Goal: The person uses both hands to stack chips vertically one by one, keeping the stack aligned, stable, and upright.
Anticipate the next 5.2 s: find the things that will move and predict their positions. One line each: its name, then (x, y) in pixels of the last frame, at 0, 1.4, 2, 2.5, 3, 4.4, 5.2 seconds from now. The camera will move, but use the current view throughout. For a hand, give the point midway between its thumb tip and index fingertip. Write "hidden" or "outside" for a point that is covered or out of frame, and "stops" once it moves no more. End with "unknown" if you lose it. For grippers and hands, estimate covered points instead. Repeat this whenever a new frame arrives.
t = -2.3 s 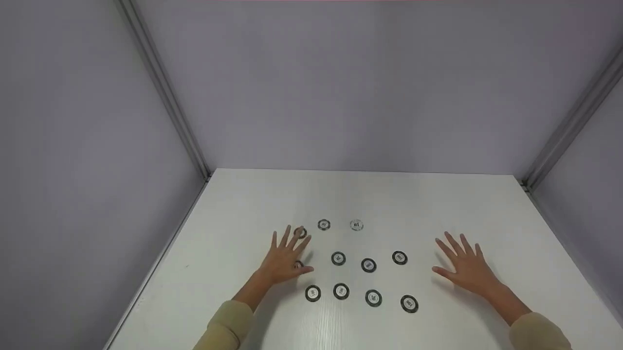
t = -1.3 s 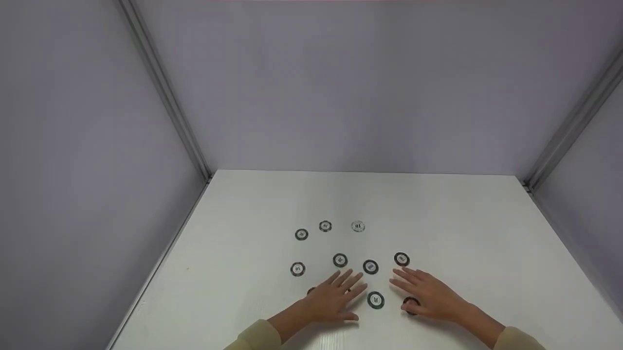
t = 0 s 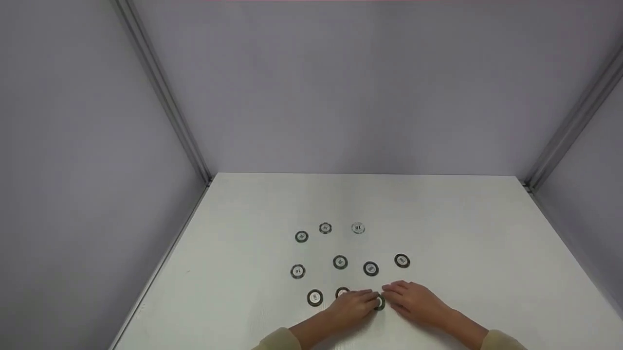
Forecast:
right hand: (385, 300) (372, 307) (367, 310) (367, 311) (368, 311) (411, 309) (408, 310)

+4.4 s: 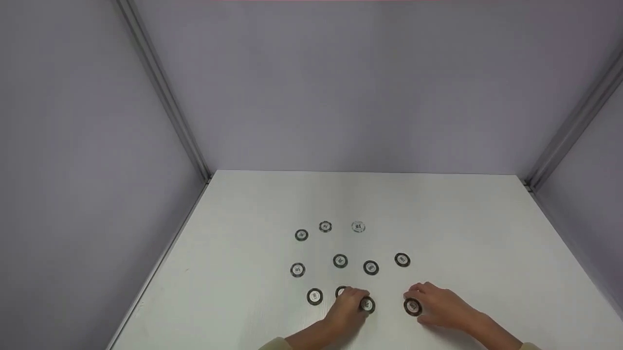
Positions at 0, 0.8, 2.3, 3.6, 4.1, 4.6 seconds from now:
dark red poker chip: (413, 306) (412, 307) (404, 299) (379, 300) stops
left hand: (367, 306) (369, 304) (375, 301) (374, 295) stops
right hand: (411, 309) (408, 309) (397, 304) (373, 308) stops

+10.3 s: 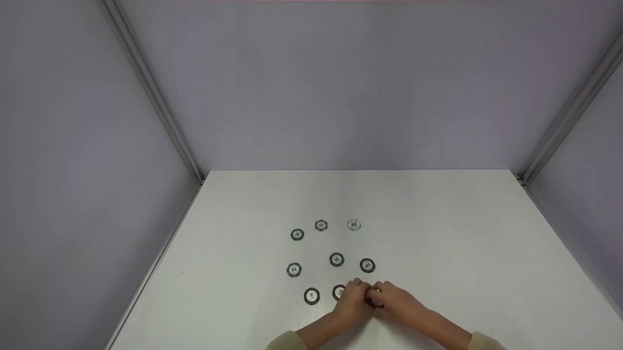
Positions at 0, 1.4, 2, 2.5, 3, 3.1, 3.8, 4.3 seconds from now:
left hand: (371, 297) (369, 292) (371, 291) (371, 289) (377, 285) stops
right hand: (369, 304) (370, 300) (371, 298) (374, 299) (381, 294) stops

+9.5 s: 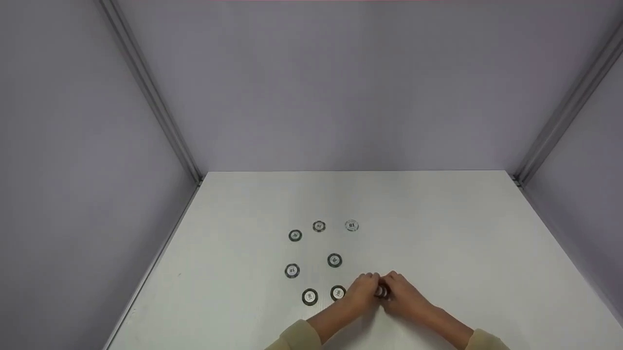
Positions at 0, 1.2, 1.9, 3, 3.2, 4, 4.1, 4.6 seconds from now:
dark blue poker chip: (380, 290) (381, 291) (382, 291) (379, 286) (379, 285) (378, 273) stops
left hand: (375, 289) (376, 290) (374, 289) (373, 285) (373, 284) (372, 274) stops
right hand: (377, 291) (380, 292) (378, 292) (376, 288) (376, 288) (375, 276) stops

